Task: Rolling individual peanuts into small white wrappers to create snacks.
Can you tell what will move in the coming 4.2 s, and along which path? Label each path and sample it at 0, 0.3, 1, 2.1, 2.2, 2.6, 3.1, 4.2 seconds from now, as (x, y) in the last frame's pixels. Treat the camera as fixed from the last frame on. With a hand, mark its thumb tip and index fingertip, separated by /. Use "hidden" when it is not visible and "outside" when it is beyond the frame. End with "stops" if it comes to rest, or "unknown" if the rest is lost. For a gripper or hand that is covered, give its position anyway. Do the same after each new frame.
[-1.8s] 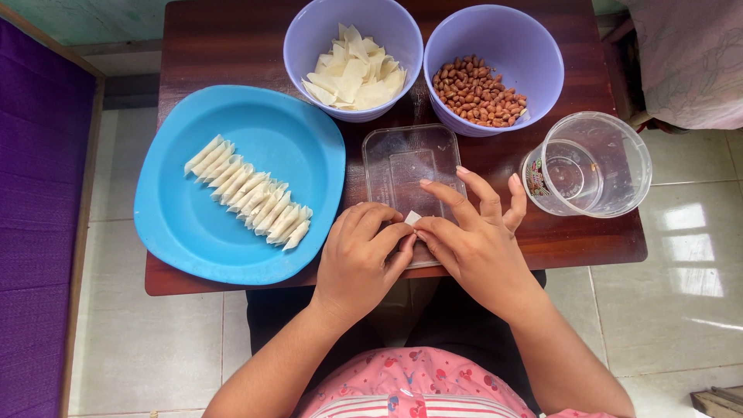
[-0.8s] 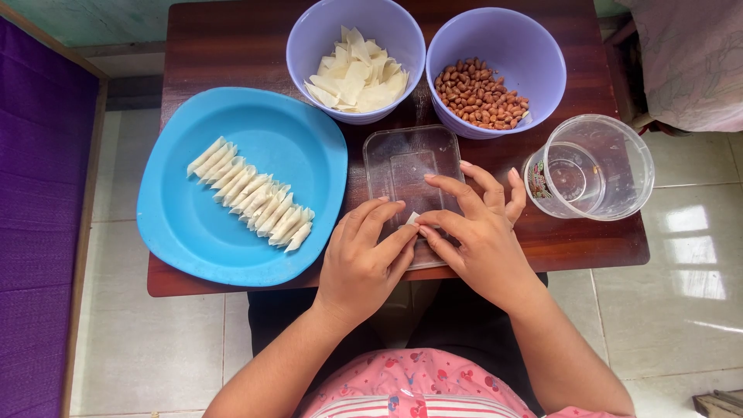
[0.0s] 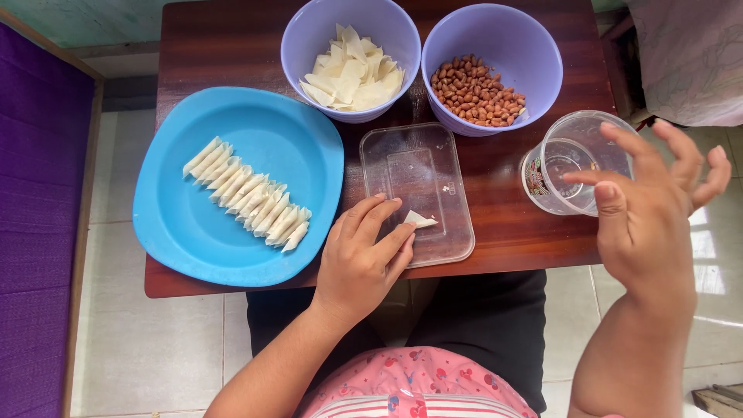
right hand: (596, 180)/(563, 176) (580, 186)/(577, 200) (543, 220)/(518, 200) (444, 225)/(414, 220) (442, 226)/(413, 223) (441, 223)/(416, 220) (420, 231)/(416, 222) (416, 219)/(416, 218)

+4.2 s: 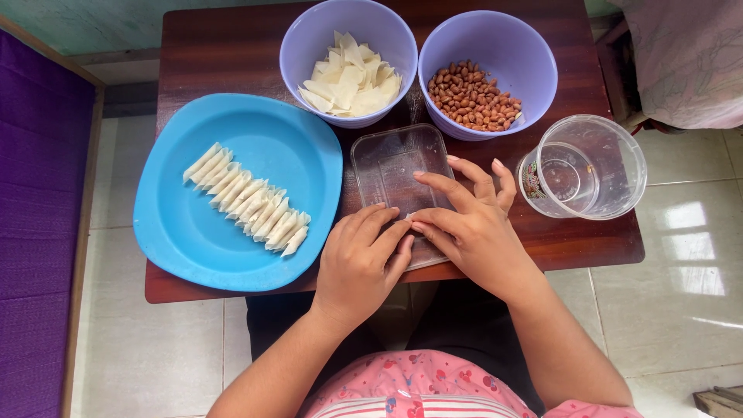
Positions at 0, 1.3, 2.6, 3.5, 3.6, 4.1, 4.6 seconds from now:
small white wrapper: (411, 221) (411, 218) (418, 218) (416, 219) (415, 220) (421, 227) (376, 263)
left hand: (406, 233)/(406, 221) (406, 233)/(404, 217) (408, 234)/(404, 208) (408, 233)/(406, 213) (408, 233)/(405, 213) (411, 237)/(412, 218) (370, 270)/(370, 253)
right hand: (414, 224)/(415, 222) (416, 220)/(412, 218) (421, 222)/(414, 208) (414, 223)/(413, 221) (414, 223)/(413, 221) (413, 235)/(419, 228) (373, 269)/(369, 262)

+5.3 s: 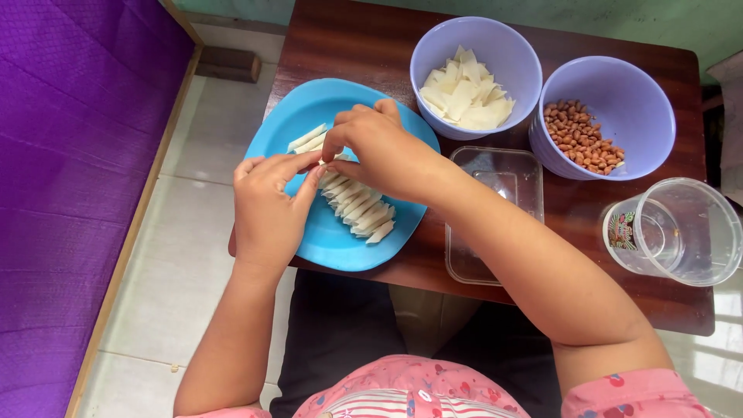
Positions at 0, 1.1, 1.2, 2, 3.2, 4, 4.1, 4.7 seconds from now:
small white wrapper: hidden hidden hidden (467, 69) (487, 61) (548, 148) (552, 191) (508, 228)
left hand: (324, 166)/(324, 153) (439, 100)/(428, 98) (446, 90)/(437, 91) (466, 78)/(461, 38) (479, 51)/(477, 78) (570, 139)/(576, 135) (572, 177)/(578, 171) (512, 222)/(518, 215)
right hand: (333, 171)/(333, 167) (526, 77)/(504, 78) (510, 104)/(501, 93) (507, 55)/(500, 48) (507, 70)/(495, 43) (572, 169)/(581, 118) (576, 208)/(591, 161) (526, 252)/(523, 239)

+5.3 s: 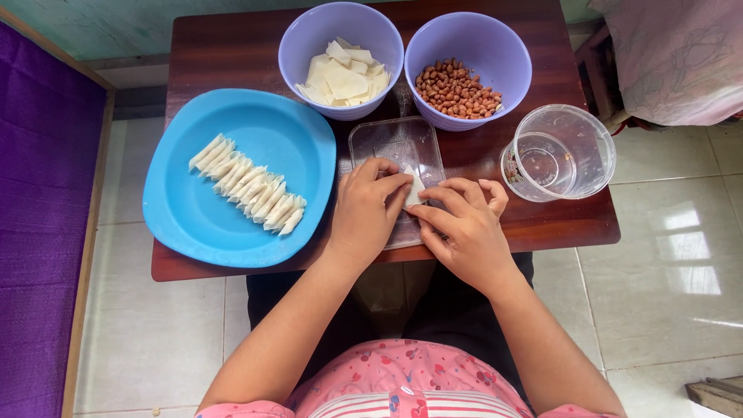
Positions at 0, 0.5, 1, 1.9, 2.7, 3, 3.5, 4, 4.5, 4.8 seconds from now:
left hand: (407, 187)/(409, 185) (402, 212)/(406, 186) (404, 208)/(411, 178) (406, 213)/(410, 186) (416, 68)/(425, 84) (418, 68)/(423, 86) (446, 144)/(448, 138) (406, 212)/(408, 206) (408, 217)/(408, 211) (408, 217)/(407, 215)
right hand: (422, 218)/(414, 212) (422, 221)/(416, 214) (414, 224)/(414, 210) (447, 217)/(440, 201) (462, 66)/(463, 79) (455, 64)/(457, 81) (475, 113)/(474, 104) (417, 202)/(415, 193) (417, 206)/(419, 198) (418, 208)/(418, 200)

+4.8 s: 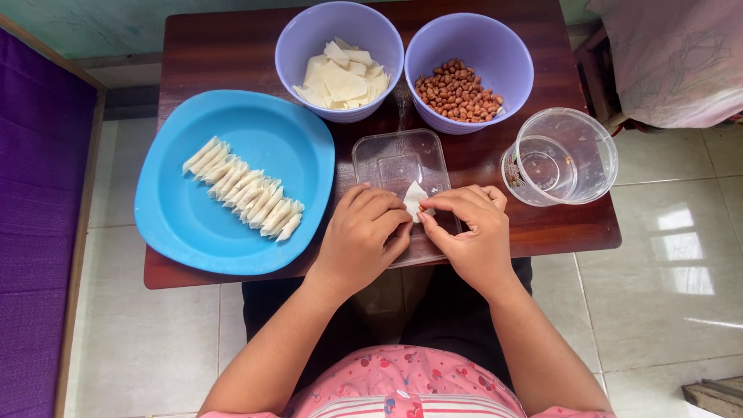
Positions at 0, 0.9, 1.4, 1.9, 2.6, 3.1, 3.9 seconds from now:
left hand: (409, 222)/(408, 219) (401, 228)/(412, 203) (405, 228)/(410, 205) (406, 226)/(399, 226) (405, 224)/(402, 226) stops
right hand: (420, 213)/(420, 205) (416, 218)/(416, 215) (413, 222)/(410, 213) (413, 220)/(414, 215) (415, 226)/(410, 213) (413, 228)/(407, 218) (413, 217)/(411, 216)

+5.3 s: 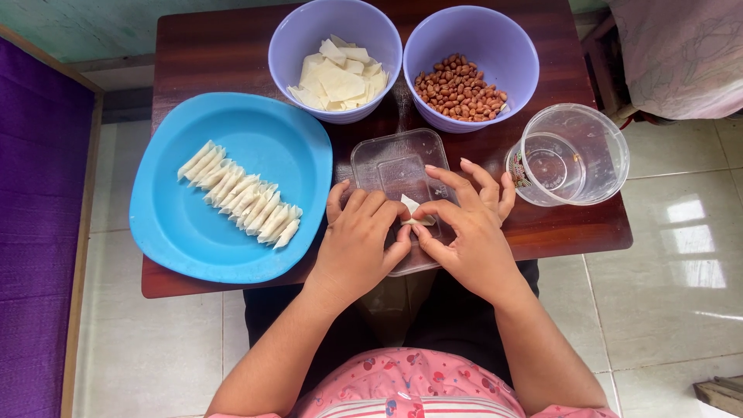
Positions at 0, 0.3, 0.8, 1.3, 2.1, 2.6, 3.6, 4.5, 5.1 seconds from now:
right hand: (415, 228)/(419, 219) (416, 224)/(420, 217) (416, 221)/(418, 214) (416, 217)/(415, 213) (414, 215)/(412, 210) (414, 216)/(414, 208) (528, 182)/(539, 177) (531, 184)/(550, 207) (470, 211)/(447, 201)

